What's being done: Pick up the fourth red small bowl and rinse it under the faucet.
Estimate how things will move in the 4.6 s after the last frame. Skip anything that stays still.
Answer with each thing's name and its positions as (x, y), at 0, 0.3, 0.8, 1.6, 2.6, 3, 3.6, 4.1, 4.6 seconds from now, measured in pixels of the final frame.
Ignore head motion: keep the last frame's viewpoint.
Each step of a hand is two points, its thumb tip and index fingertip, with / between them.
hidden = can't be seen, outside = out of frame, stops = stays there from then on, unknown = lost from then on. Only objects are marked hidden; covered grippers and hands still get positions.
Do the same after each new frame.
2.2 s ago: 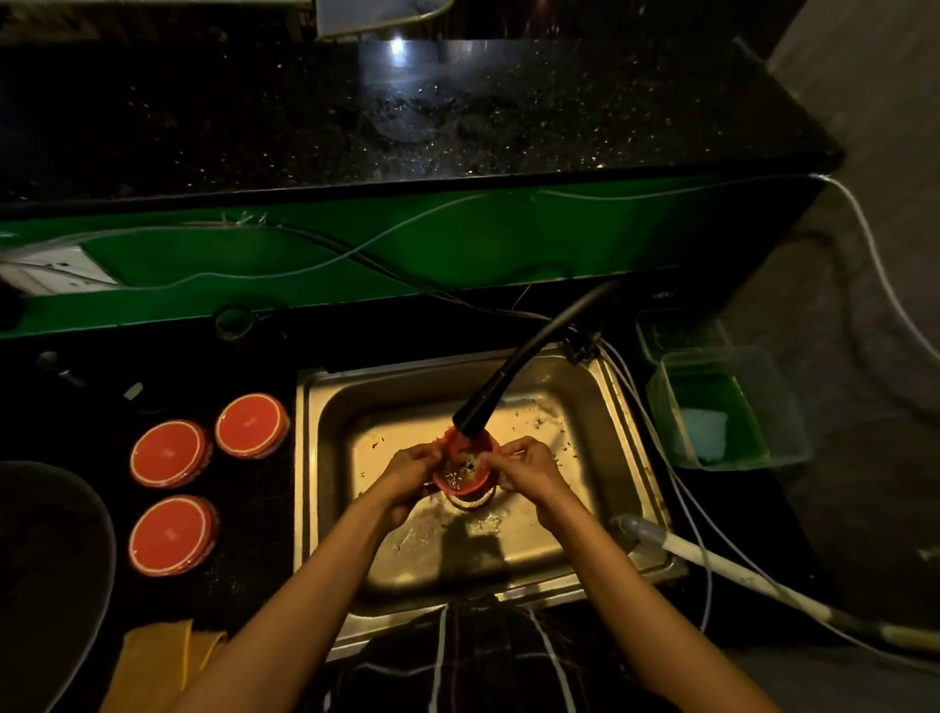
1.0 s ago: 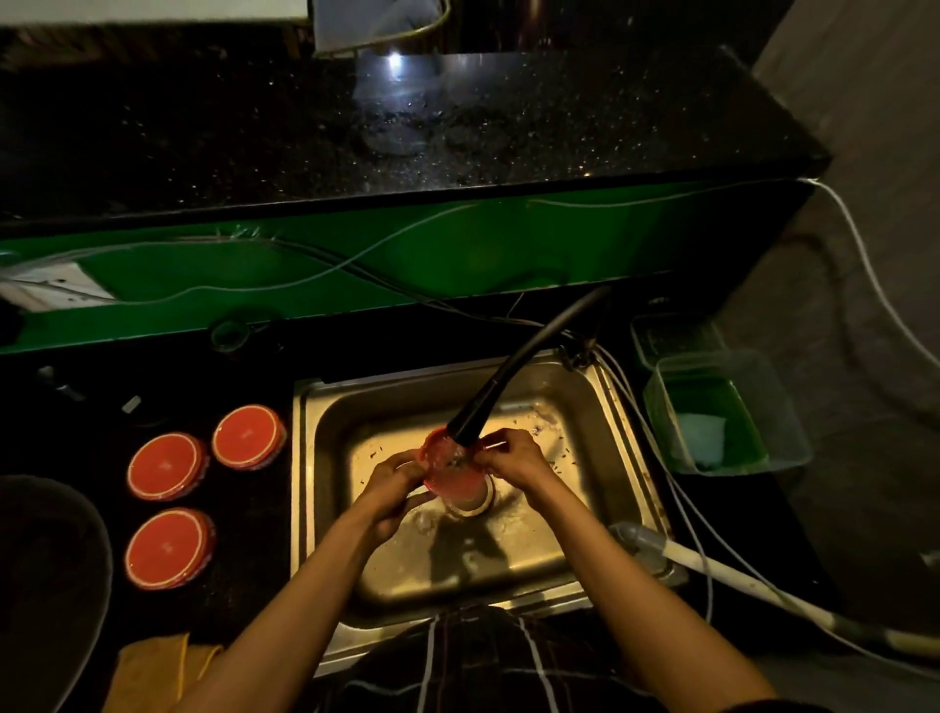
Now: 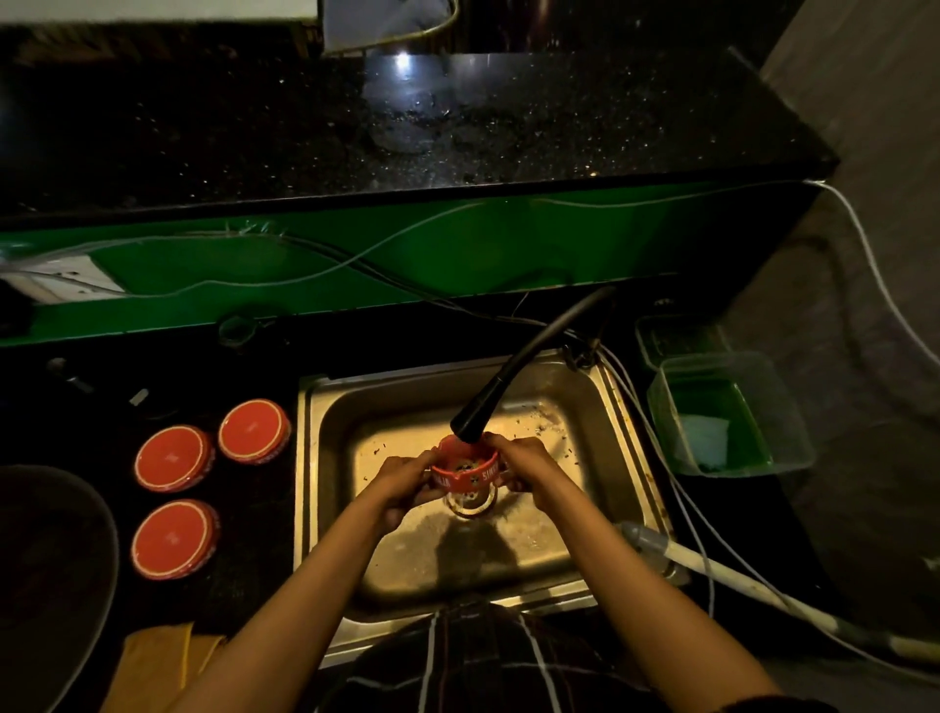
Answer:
small red bowl: (466, 463) (434, 461) (471, 478) (434, 472) (472, 472) (458, 464) (477, 469) (439, 464) (470, 465)
left hand: (443, 456)/(446, 469) (415, 454)/(413, 453) (445, 478)/(457, 453) (406, 452)/(404, 463) (470, 446)/(467, 461) (432, 437)/(452, 484) (457, 452)/(458, 453) (433, 497)/(414, 472) (466, 471)/(459, 437)
right hand: (485, 434)/(487, 455) (452, 461)/(454, 474) (485, 483)/(498, 463) (455, 467)/(462, 478) (499, 451)/(485, 463) (479, 446)/(473, 454) (490, 477)/(489, 485) (461, 467)/(460, 436) (484, 494)/(486, 466)

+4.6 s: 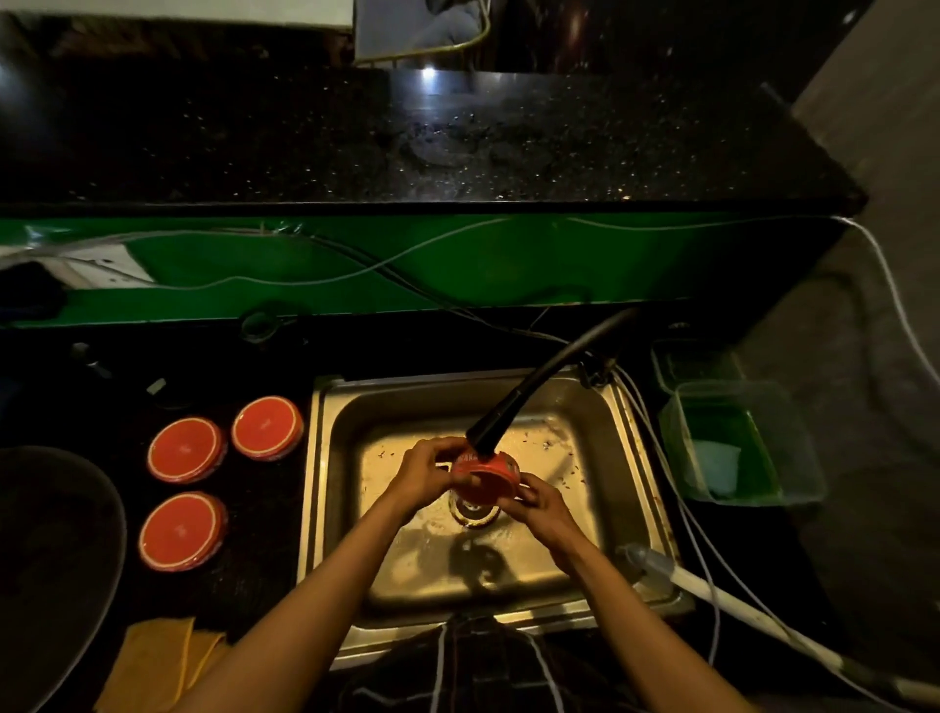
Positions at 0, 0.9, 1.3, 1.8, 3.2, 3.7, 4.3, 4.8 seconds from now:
small red bowl: (485, 476) (471, 462) (492, 473) (472, 482) (417, 565) (411, 563) (456, 543) (462, 542)
left hand: (481, 482)/(475, 447) (450, 450)/(454, 446) (477, 473)/(474, 478) (461, 506)/(449, 475) (456, 590)/(387, 532) (457, 586)/(383, 534) (486, 584)/(433, 507) (498, 578)/(431, 505)
right hand: (496, 506)/(500, 479) (486, 471)/(473, 492) (514, 476)/(513, 476) (488, 492)/(492, 464) (437, 519)/(440, 553) (473, 541)/(472, 553) (595, 403)/(588, 378) (587, 385)/(584, 368)

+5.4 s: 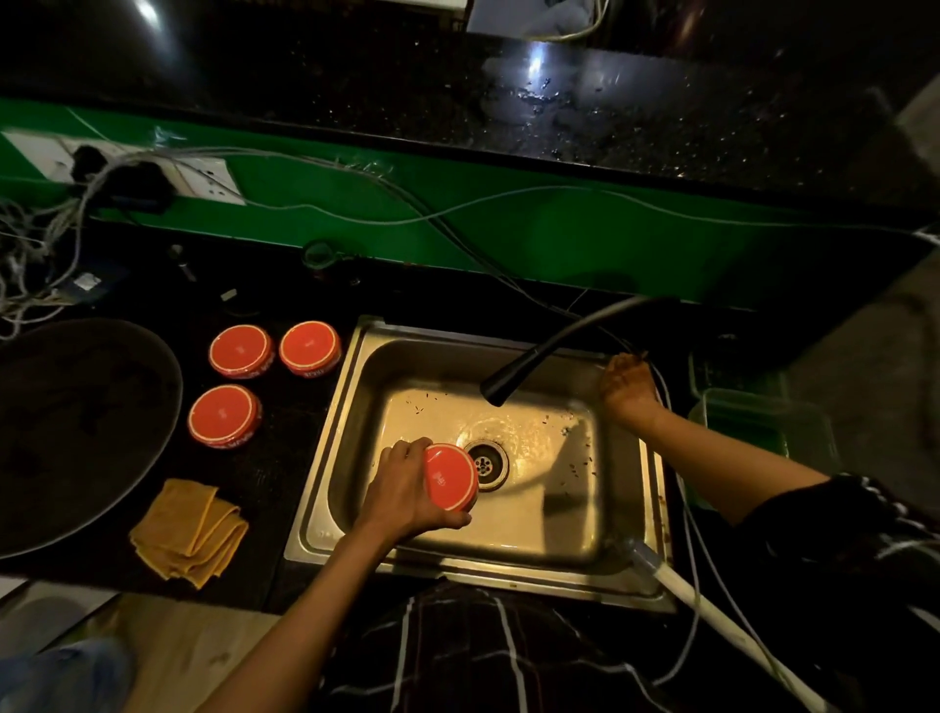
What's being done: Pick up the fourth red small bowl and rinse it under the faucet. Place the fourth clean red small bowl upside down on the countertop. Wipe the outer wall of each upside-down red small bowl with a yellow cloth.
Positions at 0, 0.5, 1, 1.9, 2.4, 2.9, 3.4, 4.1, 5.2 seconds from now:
small red bowl: (448, 478) (420, 464) (336, 460) (258, 463) (242, 474) (224, 476) hidden hidden hidden
yellow cloth: (190, 532) (190, 532) (190, 532) (190, 532) (205, 539) (189, 536) (241, 480) (250, 467) (229, 478)
left hand: (472, 519)/(430, 441) (441, 504)/(410, 431) (348, 503)/(337, 422) (247, 486)/(235, 454) (187, 518)/(201, 482) (181, 525)/(184, 501) (209, 502)/(192, 475) (178, 480)/(204, 475) (182, 504)/(210, 449)
right hand: (612, 389)/(620, 378) (461, 470)/(458, 494) (354, 467)/(354, 491) (282, 463)/(300, 456) (266, 471)/(286, 457) (194, 538)/(215, 484) (254, 523)/(235, 491) (203, 502)/(250, 447) (194, 516)/(191, 466)

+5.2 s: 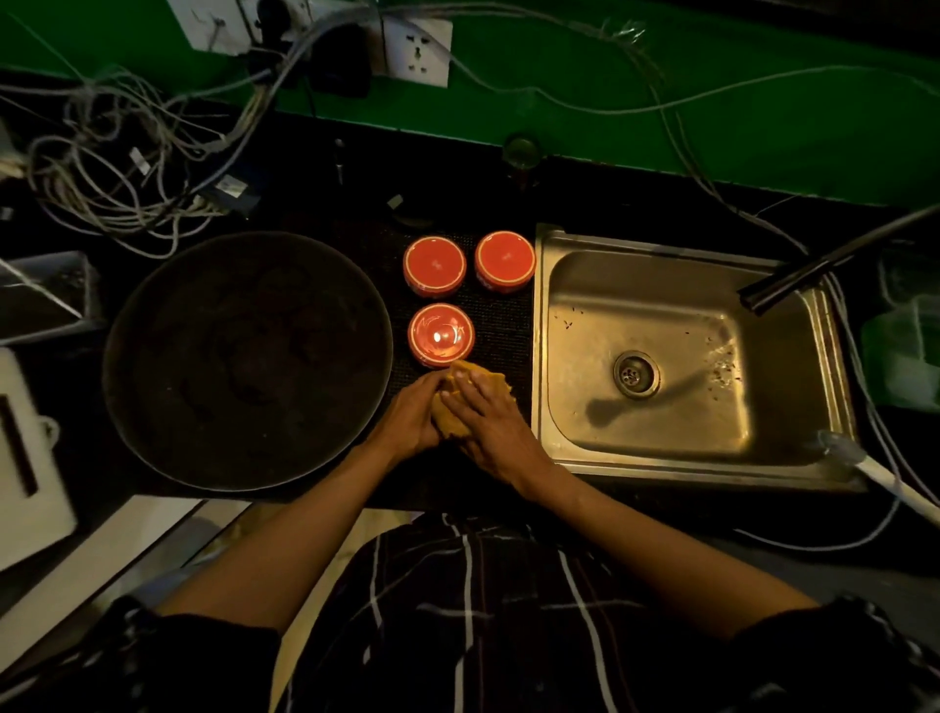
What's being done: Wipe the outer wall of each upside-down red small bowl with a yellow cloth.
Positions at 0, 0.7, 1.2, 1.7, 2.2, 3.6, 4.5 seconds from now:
small red bowl: hidden hidden (454, 407) (459, 403) hidden (468, 409) (472, 419)
yellow cloth: (470, 400) (470, 399) (478, 399) (478, 411) (474, 396) (522, 417) (505, 395)
left hand: (466, 427)/(463, 372) (459, 426)/(459, 374) (468, 447)/(456, 375) (464, 435)/(454, 377) (467, 438)/(459, 378) (474, 455)/(463, 371) (486, 460)/(464, 383)
right hand: (460, 437)/(446, 390) (449, 440)/(445, 385) (478, 424)/(473, 368) (472, 452)/(460, 402) (451, 426)/(454, 371) (523, 461)/(530, 395) (501, 424)/(517, 389)

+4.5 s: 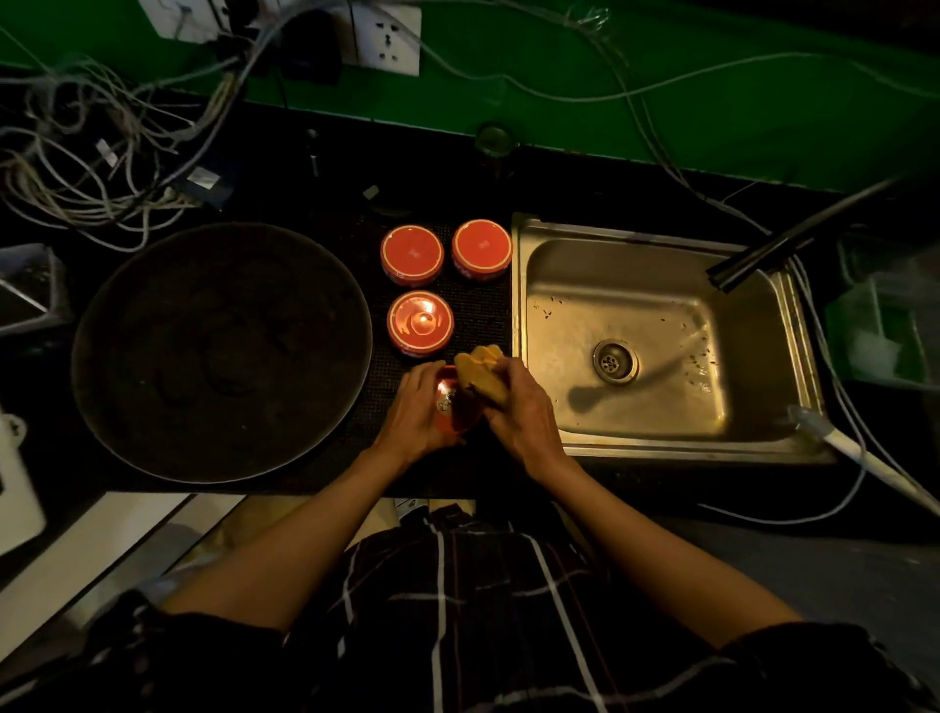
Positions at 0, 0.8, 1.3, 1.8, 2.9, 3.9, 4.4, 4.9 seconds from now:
yellow cloth: (483, 375) (463, 390) (469, 390) (461, 396) (473, 395) (488, 358) (467, 383) (470, 395)
left hand: (467, 443)/(444, 367) (435, 440)/(451, 364) (432, 439)/(450, 363) (434, 441)/(453, 364) (467, 446)/(439, 379) (464, 435)/(442, 360) (453, 431)/(452, 356) (445, 425)/(449, 353)
right hand: (481, 405)/(496, 370) (454, 436)/(432, 389) (460, 432)/(451, 382) (457, 431)/(445, 403) (464, 436)/(454, 398) (514, 385)/(500, 361) (451, 421)/(458, 394) (454, 432)/(453, 410)

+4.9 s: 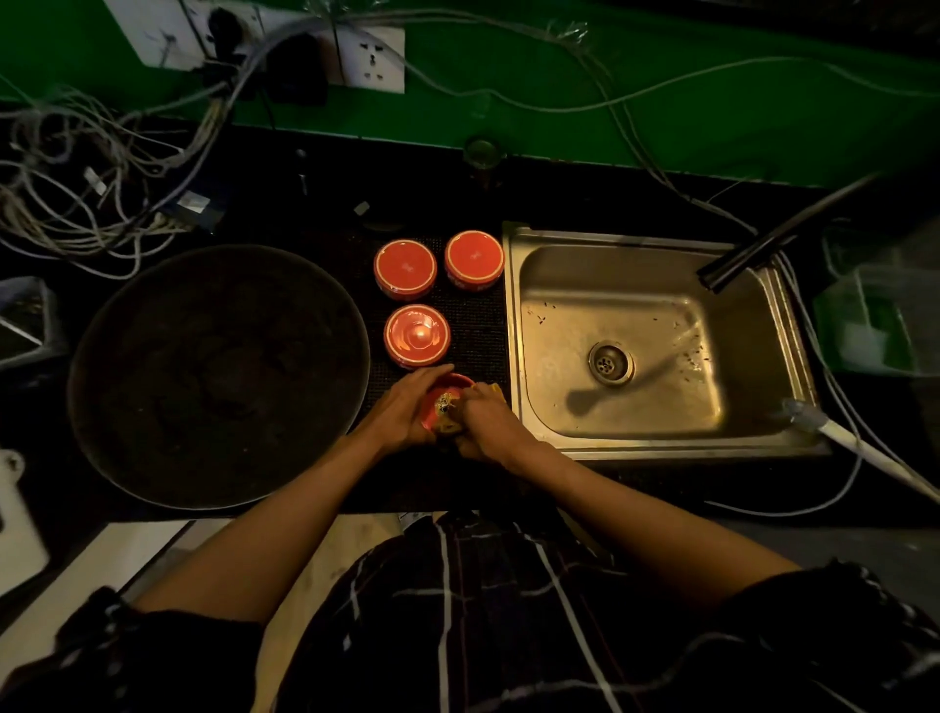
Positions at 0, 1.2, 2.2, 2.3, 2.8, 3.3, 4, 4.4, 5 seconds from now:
small red bowl: (446, 404) hidden (446, 410) (445, 408) (447, 407) (453, 410) (424, 421) (388, 399) (310, 387)
yellow cloth: (470, 406) (475, 404) (474, 391) (474, 408) (475, 410) (506, 351) (485, 376) (475, 398) (473, 392)
left hand: (447, 437)/(448, 365) (445, 441)/(448, 369) (454, 451)/(449, 366) (454, 449)/(450, 367) (455, 438)/(449, 367) (459, 456)/(449, 365) (441, 463)/(407, 385) (418, 435)/(359, 369) (349, 410)/(273, 363)
right hand: (457, 444)/(454, 422) (441, 424)/(437, 399) (471, 412)/(464, 396) (465, 431)/(458, 413) (466, 454)/(449, 418) (531, 386)/(492, 346) (487, 419)/(472, 370) (480, 453)/(455, 390) (465, 449)/(450, 381)

